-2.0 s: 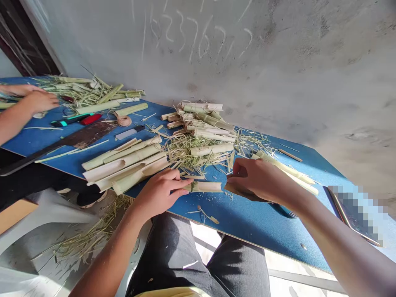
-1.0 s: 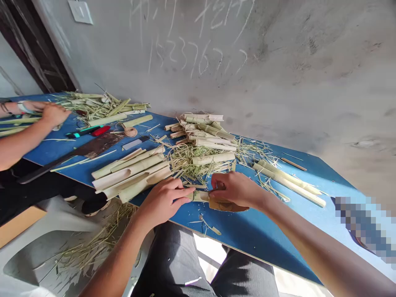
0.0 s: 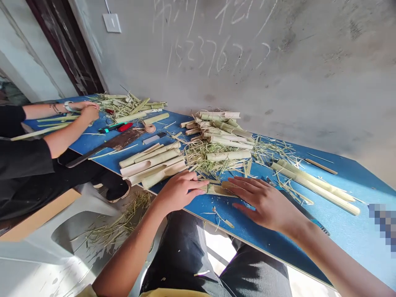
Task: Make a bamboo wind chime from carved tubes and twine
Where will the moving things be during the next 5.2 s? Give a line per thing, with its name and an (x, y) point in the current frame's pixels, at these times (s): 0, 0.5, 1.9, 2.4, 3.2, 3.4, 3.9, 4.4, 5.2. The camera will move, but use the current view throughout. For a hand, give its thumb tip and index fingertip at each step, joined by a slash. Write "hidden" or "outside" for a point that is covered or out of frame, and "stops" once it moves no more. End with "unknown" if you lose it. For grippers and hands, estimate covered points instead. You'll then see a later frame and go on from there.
curled brown sandpaper: (235, 189) (224, 191) (247, 195) (234, 194) (235, 194) (230, 193) (239, 193) (248, 182) (227, 188)
right hand: (238, 199)/(226, 189) (229, 196)/(222, 193) (249, 197)/(238, 193) (238, 197)/(232, 197) (237, 196)/(232, 196) (235, 193)/(231, 194) (240, 192)/(236, 193) (253, 187)/(245, 183) (230, 193)/(223, 190)

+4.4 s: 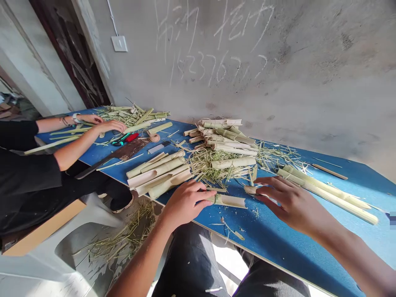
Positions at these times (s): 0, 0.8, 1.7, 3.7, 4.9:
carved bamboo tube: (216, 199) (215, 198) (216, 199) (228, 197) (216, 196)
curled brown sandpaper: (255, 191) (234, 198) (227, 198) (241, 194) (227, 197)
left hand: (211, 201)/(217, 193) (211, 202)/(215, 193) (210, 203)/(215, 194) (235, 207)/(222, 195) (215, 201)/(218, 192)
right hand: (261, 196)/(253, 192) (238, 202)/(230, 199) (235, 205)/(226, 200) (249, 201)/(239, 199) (234, 200)/(225, 198)

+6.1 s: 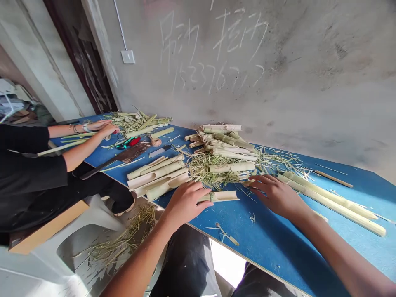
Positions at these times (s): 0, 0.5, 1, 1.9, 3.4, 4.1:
right hand: (252, 185)/(245, 182) (260, 181)/(260, 182) (264, 183)/(270, 187) (260, 186)/(275, 195) (254, 194)/(267, 205) unknown

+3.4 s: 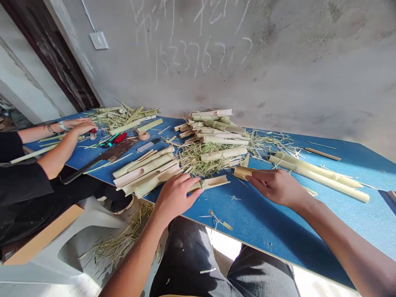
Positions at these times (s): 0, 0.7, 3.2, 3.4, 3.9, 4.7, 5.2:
black and blue utility knife: hidden (303, 206) (303, 206) (300, 203) (268, 189) (253, 184) (259, 195)
left hand: (201, 188)/(201, 179) (201, 188)/(200, 179) (137, 226)/(147, 222) (175, 228)/(185, 221) (205, 190)/(207, 183) (205, 189)/(208, 182) (196, 191)/(199, 184)

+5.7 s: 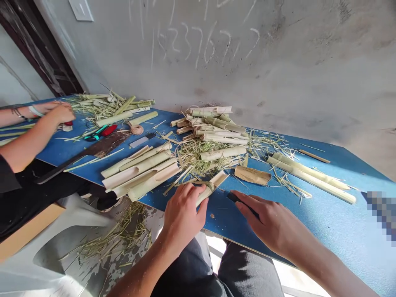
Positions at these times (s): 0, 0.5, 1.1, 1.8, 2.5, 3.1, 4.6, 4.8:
curled brown sandpaper: (252, 176) (252, 176) (252, 176) (252, 172) (233, 166) (220, 171) (218, 178) (222, 179)
black and blue utility knife: (247, 208) (244, 206) (305, 178) (309, 188) stops
left hand: (203, 197)/(205, 189) (202, 196)/(204, 189) (202, 196)/(205, 189) (197, 186)/(206, 180) (205, 199)/(213, 188) (207, 198)/(212, 189) (207, 198)/(208, 194) (207, 198)/(208, 194)
right hand: (239, 203)/(230, 192) (242, 201)/(233, 186) (303, 173)/(301, 176) (258, 168)/(248, 165) (235, 171)/(226, 166) (220, 181)/(210, 173) (220, 191)/(208, 178) (226, 188)/(212, 176)

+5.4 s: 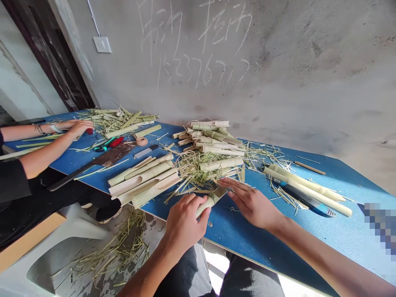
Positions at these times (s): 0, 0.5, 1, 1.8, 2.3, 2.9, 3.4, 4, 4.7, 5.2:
curled brown sandpaper: (226, 186) (219, 187) (222, 188) (231, 180) (227, 191) (222, 191) (222, 191) (228, 186) (225, 189) (225, 182)
left hand: (206, 206)/(207, 201) (207, 208)/(206, 201) (206, 206)/(205, 201) (206, 206)/(207, 200) (206, 206)/(207, 201) (207, 209)/(210, 203) (207, 208)/(210, 203) (207, 209)/(210, 202) (204, 202)/(205, 197) (203, 198)/(201, 202)
right hand: (228, 196)/(214, 185) (218, 199)/(206, 186) (222, 202)/(209, 189) (232, 193)/(217, 182) (231, 197)/(217, 189) (225, 198)/(215, 185) (222, 199)/(212, 187) (224, 197)/(215, 186) (227, 198)/(218, 187) (223, 195)/(214, 183)

